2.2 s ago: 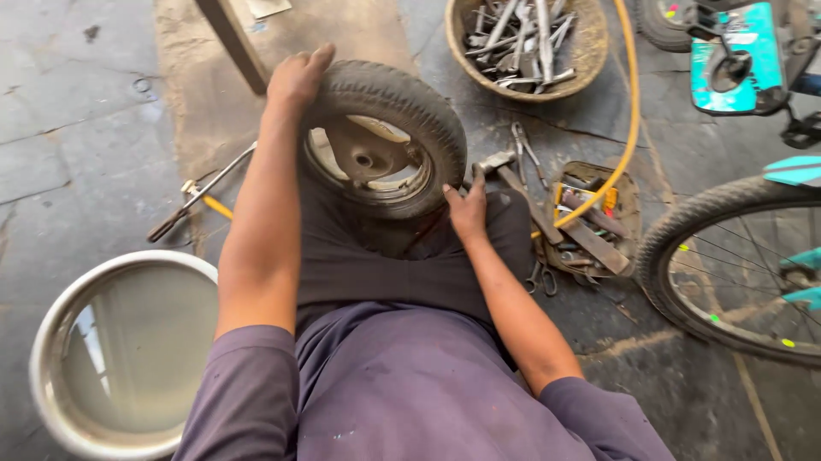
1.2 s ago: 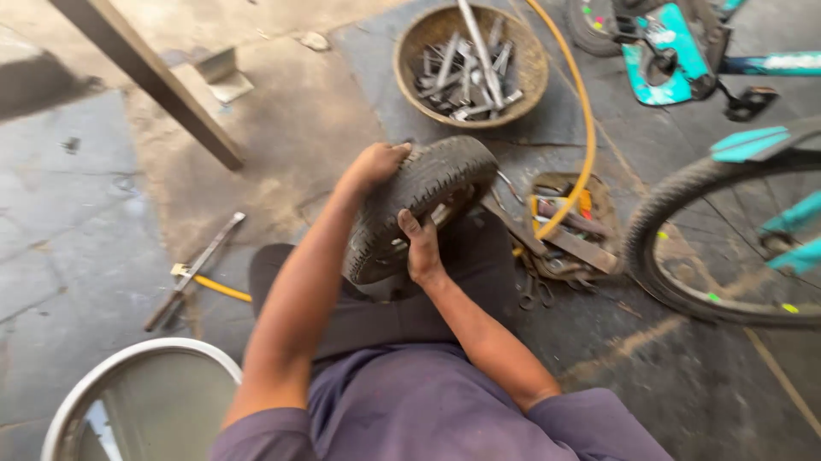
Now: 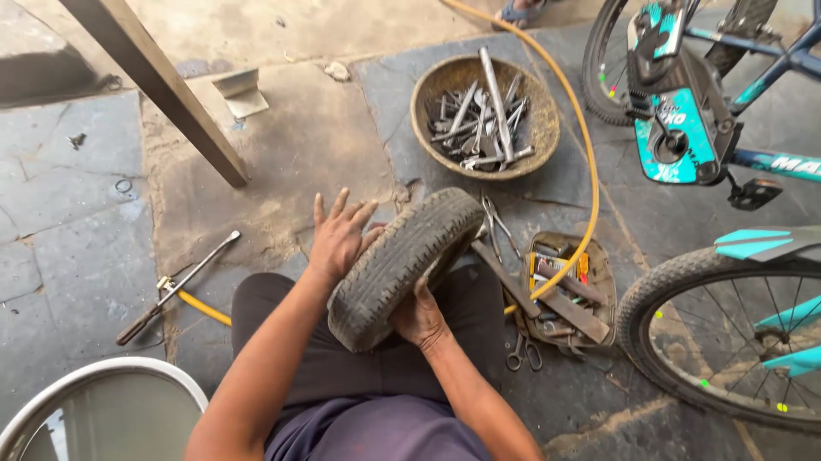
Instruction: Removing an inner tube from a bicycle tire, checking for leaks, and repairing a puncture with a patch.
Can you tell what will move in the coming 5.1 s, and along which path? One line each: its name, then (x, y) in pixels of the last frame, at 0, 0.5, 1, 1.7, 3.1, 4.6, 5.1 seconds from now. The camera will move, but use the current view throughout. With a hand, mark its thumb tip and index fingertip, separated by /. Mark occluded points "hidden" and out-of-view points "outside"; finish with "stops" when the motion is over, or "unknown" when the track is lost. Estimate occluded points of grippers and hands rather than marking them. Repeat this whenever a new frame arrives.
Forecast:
small black tire on metal rim: (405, 269) (403, 267) (418, 272) (419, 245) (397, 245) (432, 284) (426, 303)
left hand: (382, 230)/(373, 201) (376, 219)/(371, 210) (419, 234)/(389, 198) (410, 196)/(382, 174) (364, 199)/(360, 176) (412, 222)/(420, 239) (407, 251)/(404, 251)
right hand: (424, 282)/(385, 256) (407, 275)/(373, 254) (433, 233)/(405, 218) (445, 213)/(402, 198) (393, 211)/(383, 203) (443, 291)/(409, 264) (439, 320)/(405, 289)

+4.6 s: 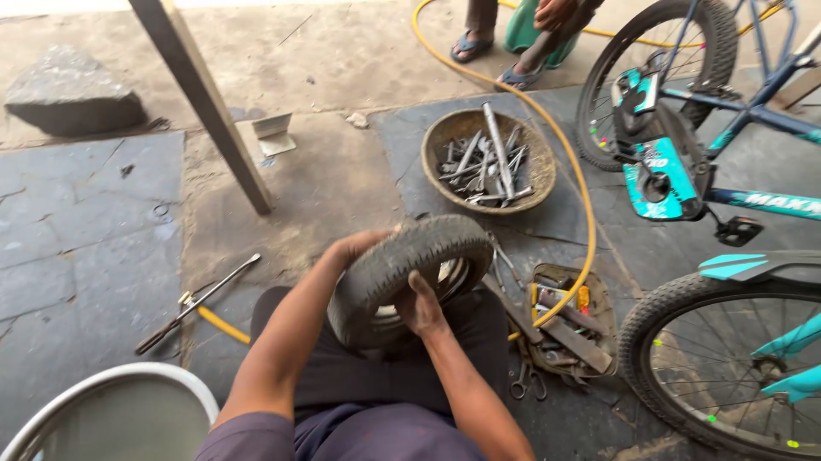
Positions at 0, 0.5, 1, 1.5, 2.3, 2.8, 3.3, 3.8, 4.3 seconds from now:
small black tire on metal rim: (410, 282) (404, 296) (402, 299) (408, 298) (412, 299) (414, 290) (421, 292) (418, 292) (420, 268)
left hand: (398, 230)/(405, 249) (390, 250)/(389, 254) (386, 255)/(388, 252) (395, 249)/(392, 244) (422, 240)/(411, 249) (418, 234)/(412, 235) (421, 238)/(412, 230) (417, 231)/(403, 235) (374, 245)/(397, 251)
right hand: (415, 275)/(389, 256) (411, 300)/(385, 279) (413, 301)/(388, 283) (429, 301)/(389, 275) (432, 296)/(402, 279) (428, 290)/(402, 285) (437, 291)/(396, 282) (425, 308)/(416, 305) (469, 305)/(461, 307)

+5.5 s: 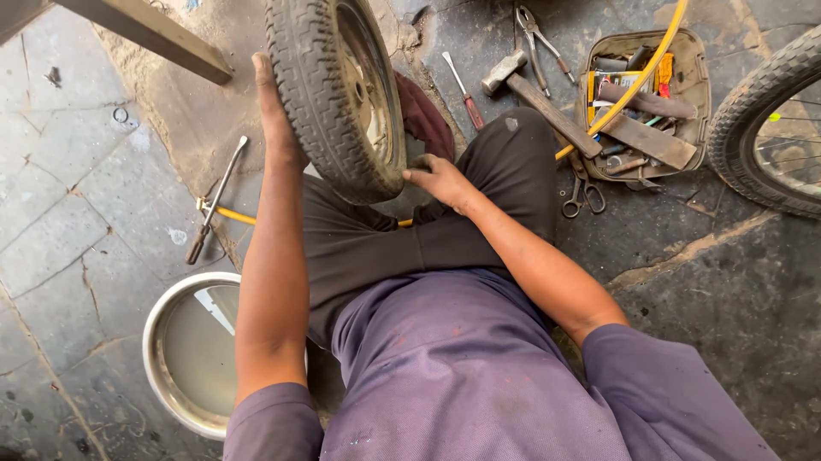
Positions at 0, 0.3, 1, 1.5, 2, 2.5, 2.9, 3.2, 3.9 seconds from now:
small black tire on metal rim: (336, 92) (337, 77) (361, 104) (401, 147) (406, 144) (402, 145) (393, 132) (395, 101) (400, 147)
left hand: (255, 63)/(304, 48) (252, 56)/(295, 40) (296, 57)/(336, 74) (365, 54)/(392, 66) (400, 56)/(406, 73) (395, 56)/(388, 58) (386, 54)/(375, 57) (389, 16)/(373, 12) (390, 62)/(377, 24)
right hand: (405, 173)/(413, 161) (394, 122)/(373, 126) (366, 106)/(339, 92) (419, 168)/(391, 132) (427, 165)/(394, 126) (468, 109)/(405, 89) (453, 103)/(400, 93) (459, 90)/(402, 77) (459, 121)/(388, 98)

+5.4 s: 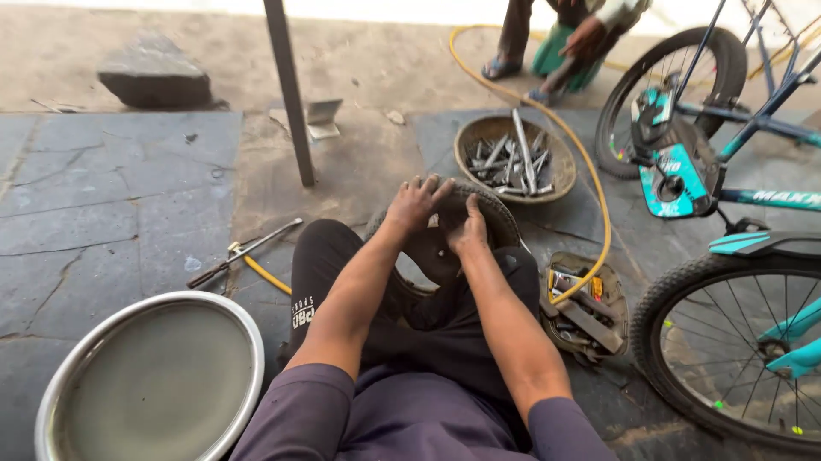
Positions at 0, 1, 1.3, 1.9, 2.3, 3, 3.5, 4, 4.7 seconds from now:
small black tire on metal rim: (443, 243) (415, 245) (410, 242) (413, 231) (415, 238) (417, 250) (427, 251) (426, 260) (431, 253)
left hand: (427, 206)/(451, 178) (399, 196)/(404, 181) (398, 192)/(401, 175) (399, 190)/(403, 171) (400, 195)/(405, 176) (407, 205)/(408, 188) (406, 209)/(412, 189) stops
right hand: (475, 195)/(452, 194) (413, 222)/(409, 221) (404, 217)/(400, 221) (410, 203)/(405, 199) (407, 200)/(402, 204) (400, 226)/(399, 229) (412, 220)/(411, 217) (408, 229)/(406, 235) (418, 229)/(412, 234)

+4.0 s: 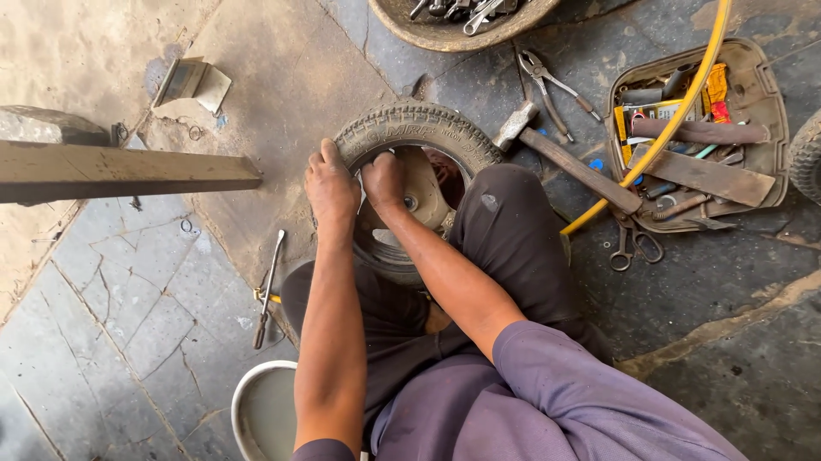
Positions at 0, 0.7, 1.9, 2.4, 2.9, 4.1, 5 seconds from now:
small black tire on metal rim: (413, 192) (412, 181) (410, 187) (415, 187) (413, 177) (423, 165) (416, 168)
metal pliers: (550, 90) (550, 90) (550, 90) (550, 90) (496, 67) (83, 265) (348, 174)
left hand: (344, 174)/(327, 142) (344, 163)/(329, 135) (371, 162)/(374, 167) (375, 159)/(378, 166) (375, 148)/(378, 154) (383, 132)/(390, 138) (386, 127)/(398, 132)
right hand: (369, 161)/(372, 165) (376, 158)/(378, 163) (374, 156)/(383, 160) (422, 101)/(448, 94) (534, 73)/(558, 36) (262, 181)/(235, 176) (424, 163)/(421, 152)

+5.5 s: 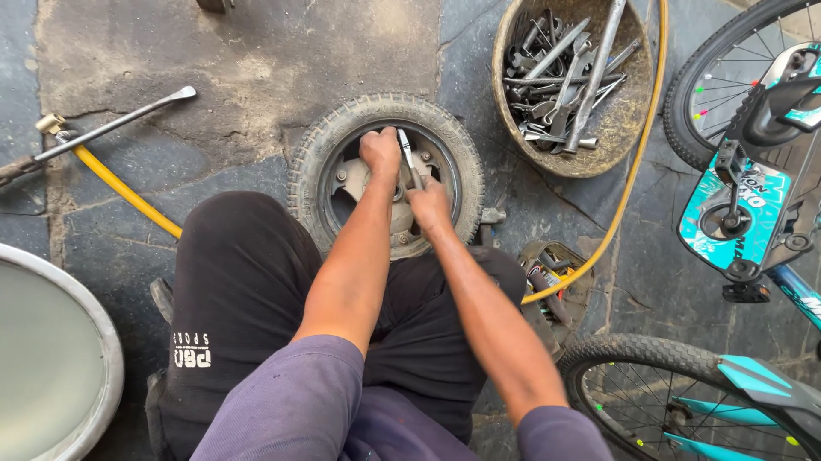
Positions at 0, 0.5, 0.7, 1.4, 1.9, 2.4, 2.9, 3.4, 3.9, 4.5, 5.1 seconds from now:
small black tire on metal rim: (386, 182) (385, 179) (388, 166) (405, 172) (410, 184) (399, 178) (387, 181) (384, 184) (391, 174) (391, 174) (404, 177)
metal pliers: (410, 161) (405, 156) (408, 150) (428, 189) (428, 179) (416, 181) (418, 186) (398, 166) (403, 160) (406, 181) (416, 191)
left hand: (389, 130)/(388, 142) (386, 132)/(386, 142) (391, 147)/(390, 136) (413, 155)/(407, 155) (421, 148)/(410, 148) (418, 134)/(408, 135) (383, 136)/(377, 138) (381, 136)/(377, 142) (380, 145)/(372, 146) (384, 148)/(375, 151) (407, 152)/(395, 150)
right hand: (410, 194)/(411, 185) (399, 185)/(405, 186) (398, 183)/(396, 195) (415, 219)/(416, 224) (410, 208)/(409, 217) (398, 211)/(396, 219) (402, 221)/(403, 218) (401, 199)/(404, 197) (390, 180)/(391, 193) (391, 208)/(398, 215) (403, 219)/(402, 223)

